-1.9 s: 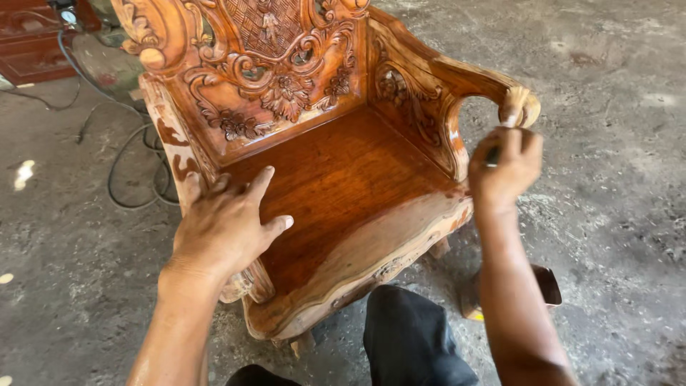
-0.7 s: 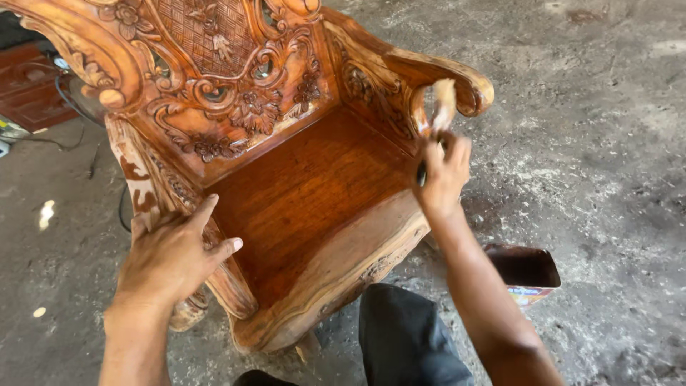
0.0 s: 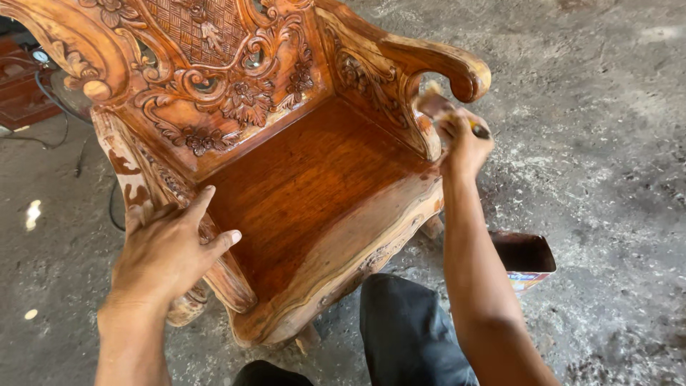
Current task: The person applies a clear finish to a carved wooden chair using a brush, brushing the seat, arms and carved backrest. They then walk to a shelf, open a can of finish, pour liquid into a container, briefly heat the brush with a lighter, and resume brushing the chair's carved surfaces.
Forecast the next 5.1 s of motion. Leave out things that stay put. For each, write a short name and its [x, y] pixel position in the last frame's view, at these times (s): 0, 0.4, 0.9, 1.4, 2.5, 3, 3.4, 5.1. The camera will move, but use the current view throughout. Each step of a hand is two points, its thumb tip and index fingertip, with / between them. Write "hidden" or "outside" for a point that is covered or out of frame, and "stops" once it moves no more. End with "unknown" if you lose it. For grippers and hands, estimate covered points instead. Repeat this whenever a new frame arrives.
paintbrush with yellow and black handle: [450, 115] [454, 138] [474, 150] [440, 160] [311, 281] [263, 319] [285, 301] [400, 208]
left hand: [237, 234]/[205, 184] [241, 233]/[209, 177] [239, 233]/[206, 179] [239, 237]/[205, 186] [247, 219]/[217, 234] [252, 213]/[233, 215] [253, 200]/[244, 203] [249, 239]/[239, 253]
right hand: [450, 119]/[452, 118] [459, 146]/[461, 147] [467, 142]/[474, 144] [421, 162]/[434, 172] [319, 267]/[316, 274] [263, 325]/[269, 319] [262, 305]/[274, 302] [397, 203]/[399, 203]

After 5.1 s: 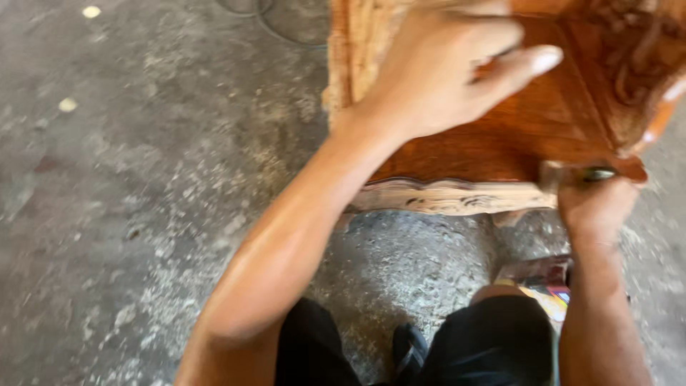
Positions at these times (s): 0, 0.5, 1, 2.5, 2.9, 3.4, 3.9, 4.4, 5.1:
paintbrush with yellow and black handle: [572, 175] [606, 162] [645, 319] outside outside outside outside outside outside
left hand: [545, 65]/[477, 81] [529, 63]/[478, 76] [389, 113]/[370, 119] outside outside outside outside outside outside
right hand: [575, 168]/[577, 169] [582, 155]/[603, 159] [643, 321]/[650, 318] outside outside outside outside outside outside

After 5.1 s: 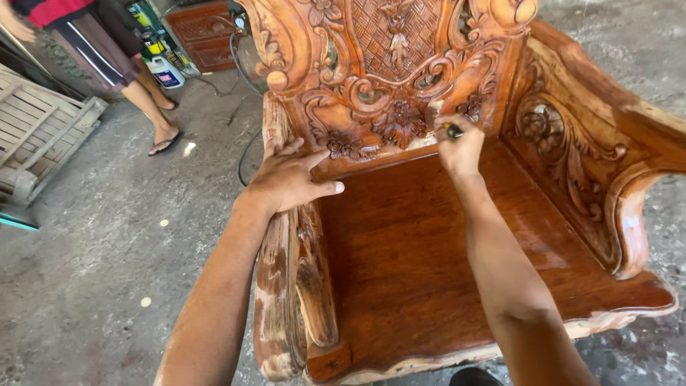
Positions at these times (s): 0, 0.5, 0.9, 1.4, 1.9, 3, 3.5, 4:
paintbrush with yellow and black handle: [444, 122] [456, 115] [461, 113] [458, 122] [460, 111] [487, 100] [467, 99] [504, 89]
right hand: [467, 108]/[460, 107] [453, 109]/[451, 106] [453, 109]/[455, 109] [456, 112]/[451, 109] [467, 115]/[459, 112] [468, 112]/[464, 110] [470, 102]/[466, 95] [506, 98]/[501, 98]

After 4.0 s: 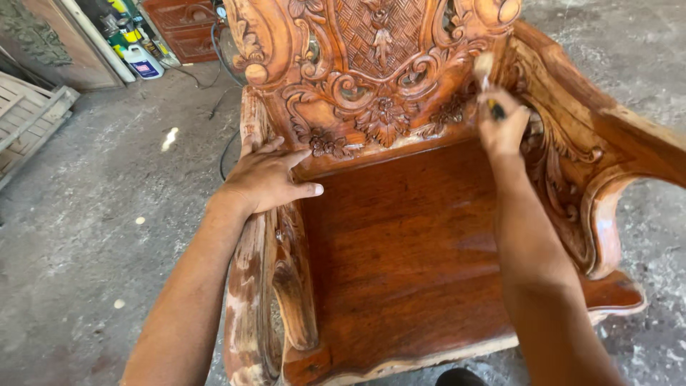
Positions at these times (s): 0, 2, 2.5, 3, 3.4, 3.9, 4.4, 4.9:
paintbrush with yellow and black handle: [488, 89] outside outside [599, 276] [328, 157] [332, 164] [321, 166] [333, 159]
right hand: [489, 99]/[484, 98] outside outside [656, 308]/[635, 293] [344, 174]/[332, 161] [333, 176]/[321, 158] [331, 177]/[324, 164] [338, 179]/[329, 167]

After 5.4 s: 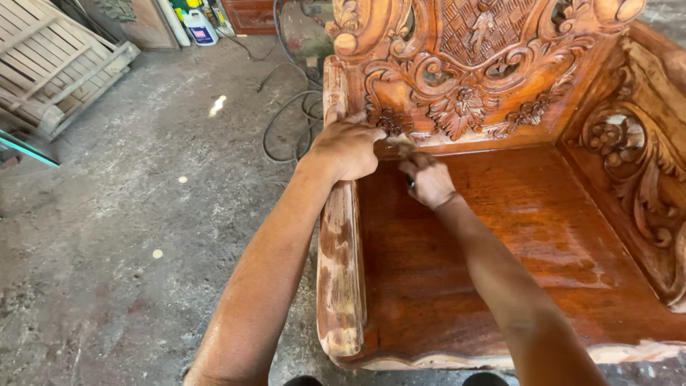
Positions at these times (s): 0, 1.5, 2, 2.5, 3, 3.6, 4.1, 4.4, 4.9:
paintbrush with yellow and black handle: [406, 161] [444, 156] [385, 162] [378, 172] [381, 173] [376, 153] [375, 158] [375, 146] [389, 138]
left hand: [365, 158]/[379, 138] [366, 156]/[381, 136] [371, 156]/[382, 139] [371, 156]/[381, 141] [366, 154]/[381, 124] [364, 151]/[378, 113] stops
right hand: [401, 181]/[391, 161] [424, 172]/[423, 150] [394, 181]/[387, 160] [377, 185]/[371, 167] [379, 185]/[366, 167] [371, 155]/[370, 140] [374, 162]/[371, 141] [373, 162]/[371, 141] [389, 156]/[385, 140]

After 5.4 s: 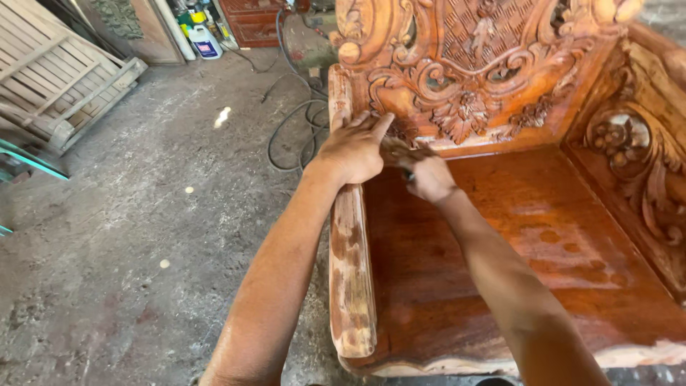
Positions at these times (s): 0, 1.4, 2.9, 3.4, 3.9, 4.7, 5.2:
paintbrush with yellow and black handle: [402, 158] [412, 149] [432, 139] [424, 134] [615, 273] outside outside
left hand: [373, 154]/[385, 112] [371, 154]/[380, 110] [374, 152]/[384, 111] [374, 154]/[385, 112] [383, 149]/[387, 109] outside outside
right hand: [401, 170]/[391, 156] [410, 171]/[409, 159] [430, 159]/[429, 149] [425, 153]/[423, 144] [609, 287]/[614, 273] outside outside

